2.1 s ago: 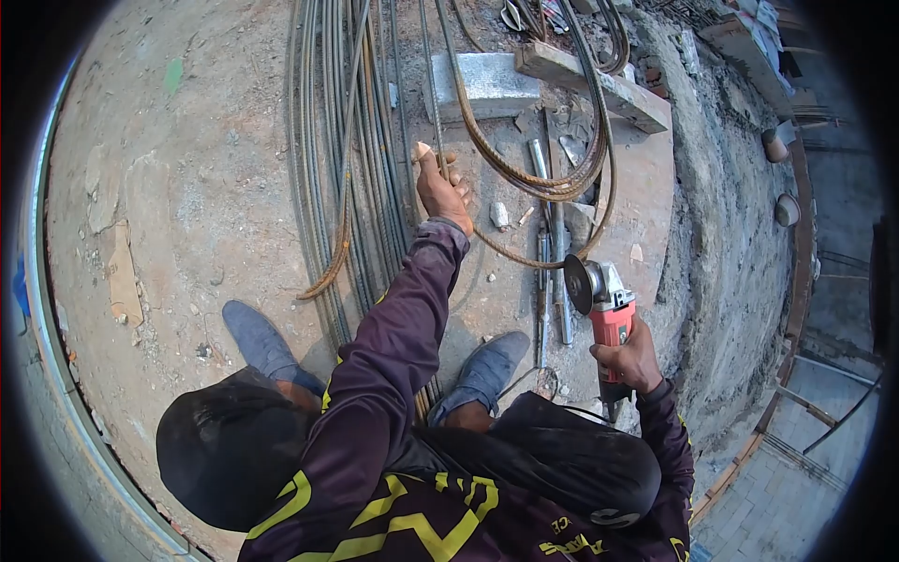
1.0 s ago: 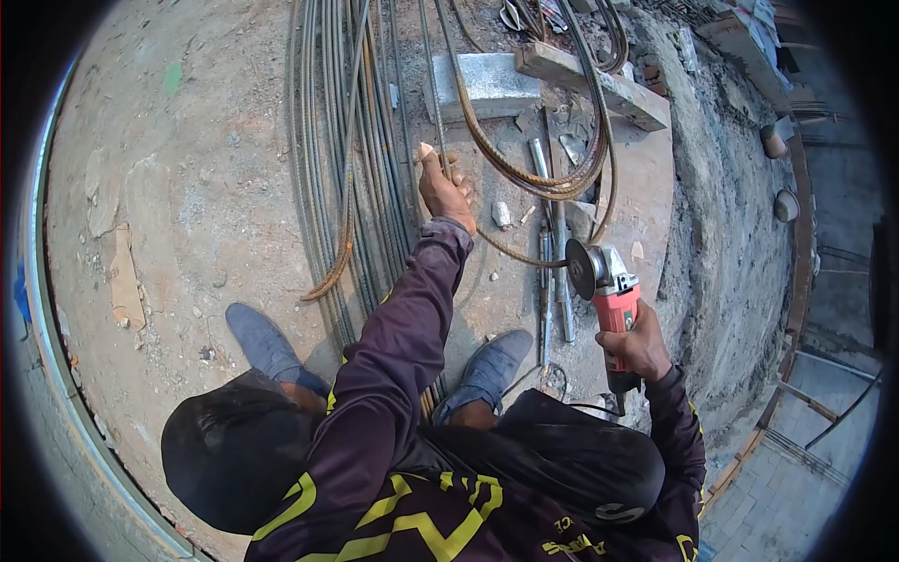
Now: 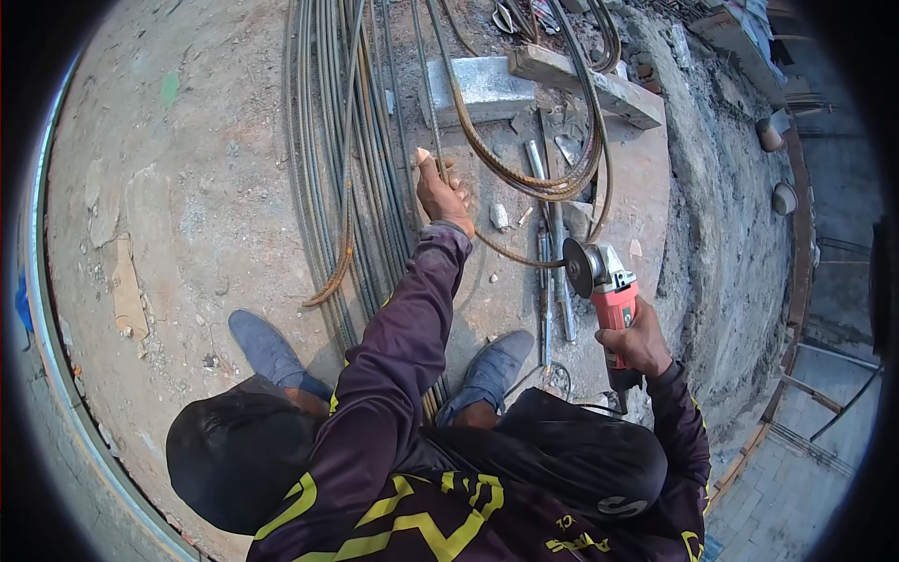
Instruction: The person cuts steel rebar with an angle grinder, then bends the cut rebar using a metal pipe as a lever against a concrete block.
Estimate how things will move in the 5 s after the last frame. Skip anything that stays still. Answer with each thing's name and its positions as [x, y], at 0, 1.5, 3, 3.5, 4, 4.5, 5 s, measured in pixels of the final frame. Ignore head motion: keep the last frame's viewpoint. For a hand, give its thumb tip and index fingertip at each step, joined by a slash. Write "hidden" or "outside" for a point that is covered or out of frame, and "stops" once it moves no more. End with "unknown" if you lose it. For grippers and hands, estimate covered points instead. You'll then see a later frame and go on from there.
red angle grinder: [612, 302] [631, 342] [623, 314] [624, 355] [613, 349] [608, 351] [603, 350]
left hand: [419, 154]/[450, 164] [427, 229]/[444, 228] [590, 372]/[574, 355] [603, 365]/[593, 350] [605, 264]/[583, 240] [563, 190]/[548, 174] [604, 208]/[588, 198]
right hand: [601, 333]/[609, 309] [618, 372]/[625, 350] [616, 320]/[623, 313] [624, 363]/[613, 355] [608, 352]/[602, 350] [602, 356]/[606, 349] [588, 355]/[608, 356]

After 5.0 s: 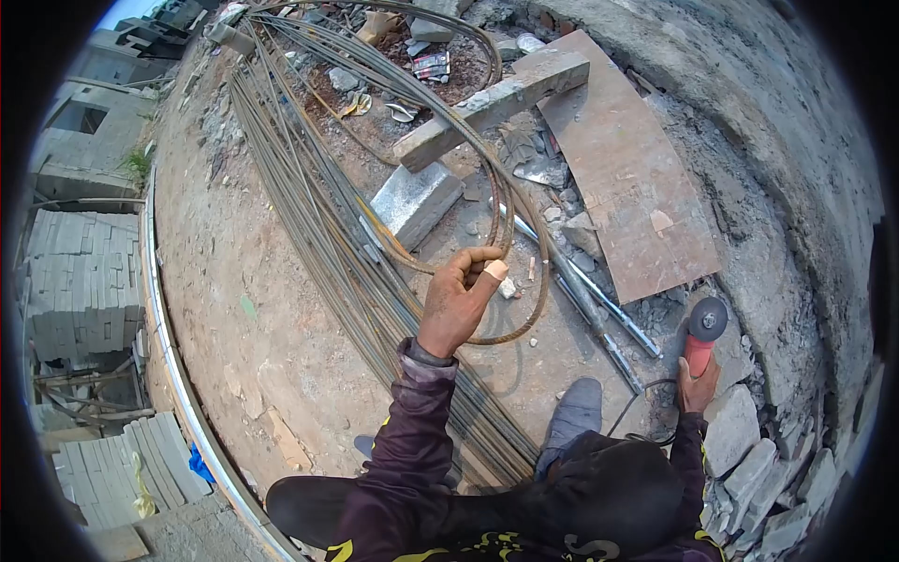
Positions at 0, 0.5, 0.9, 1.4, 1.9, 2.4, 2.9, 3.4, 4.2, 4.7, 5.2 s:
long U-bent rusty rebar: [475, 341] [475, 341] [475, 341] [475, 341] [475, 341] [463, 337] [476, 335] [469, 337] [493, 338] [491, 307] [469, 320]
metal rebar bending lever with pipe handle: [567, 277] [567, 277] [567, 277] [567, 277] [610, 288] [456, 498] [404, 476] [396, 430] [410, 472] [413, 468] [395, 489]
left hand: [499, 264]/[497, 255] [506, 197]/[496, 198] [511, 225]/[508, 222] [420, 274]/[421, 266] [370, 297]/[364, 289] [439, 319]/[436, 313] [448, 325]/[445, 321] [460, 352]/[451, 324] [467, 338]/[469, 325] [432, 176]/[450, 189] [409, 194]/[414, 217]
right hand: [683, 361]/[710, 350] [677, 366]/[713, 355] [679, 370]/[715, 357] [585, 319]/[596, 288] [635, 374]/[640, 350] outside [402, 558]/[429, 551] [380, 491]/[449, 463] [383, 516]/[416, 507] [372, 512]/[403, 503] [359, 538]/[393, 526]

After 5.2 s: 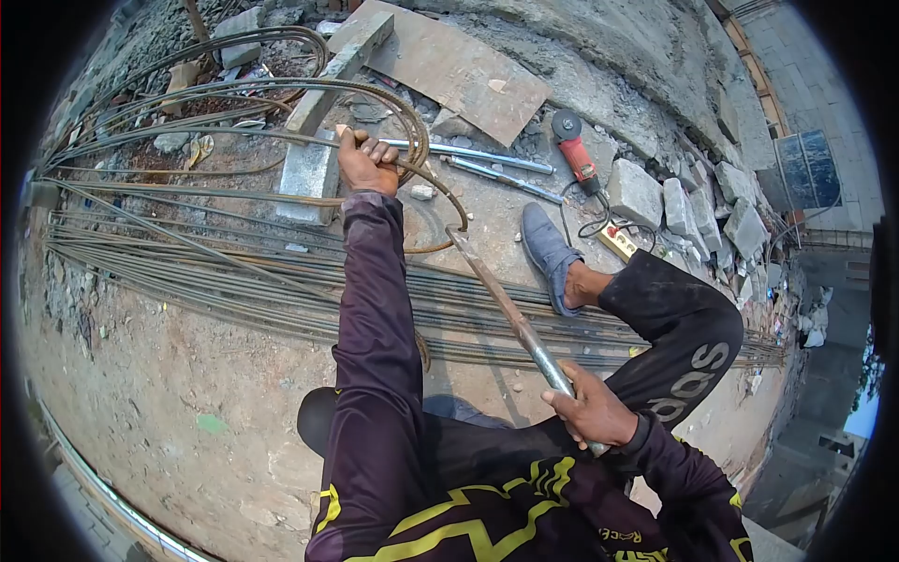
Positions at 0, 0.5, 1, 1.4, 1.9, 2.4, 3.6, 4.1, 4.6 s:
long U-bent rusty rebar: [442, 187] [435, 193] [437, 190] [427, 213] [390, 344] [385, 360] [372, 402] stops
metal rebar bending lever with pipe handle: [521, 327] [495, 373] [495, 355] [550, 397] [544, 322] [497, 339] [455, 377] [428, 368] [429, 333]
left hand: [343, 128]/[360, 137] [335, 137]/[355, 147] [336, 133]/[356, 142] [324, 161]/[344, 169] [288, 320]/[309, 324] [282, 349]/[314, 351] [266, 391]/[297, 392] [268, 391]/[300, 392] [275, 382]/[304, 384]
right hand: [548, 402]/[547, 372] [527, 442]/[527, 424] [508, 425]/[514, 400] [620, 478]/[597, 458] [630, 351]/[618, 332] [560, 334]/[542, 328] [533, 362]/[524, 329] [485, 347]/[495, 325] [488, 303]/[476, 278]

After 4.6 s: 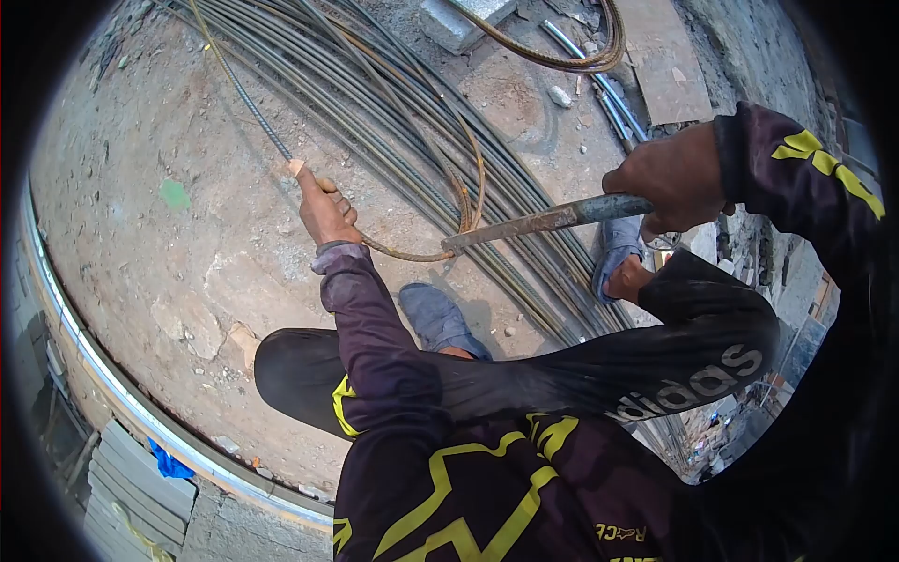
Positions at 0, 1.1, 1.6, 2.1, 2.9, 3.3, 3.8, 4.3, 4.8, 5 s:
long U-bent rusty rebar: [388, 251] [338, 135] [430, 212] [453, 218] [501, 218] [499, 221] [487, 183] stops
metal rebar bending lever with pipe handle: [576, 214] [536, 205] [541, 188] [539, 197] [542, 212] [554, 193] [596, 165] [592, 156] [595, 148] [607, 170]
left hand: [293, 166]/[324, 188] [365, 134]/[382, 156] [396, 117]/[396, 142] [400, 106]/[395, 130] [406, 48]/[426, 57] [384, 56]/[419, 64] [443, 91]/[444, 103] [517, 98]/[465, 103] [537, 155]/[493, 149] [534, 136]/[493, 122]
right hand: [652, 231]/[643, 200] [591, 178]/[577, 172] [579, 178]/[569, 170] [586, 181]/[576, 178] [591, 194]/[580, 186] [596, 193]/[590, 179] [636, 209]/[632, 202] [625, 198]/[622, 198] [628, 193]/[629, 195] [637, 207]/[638, 208]

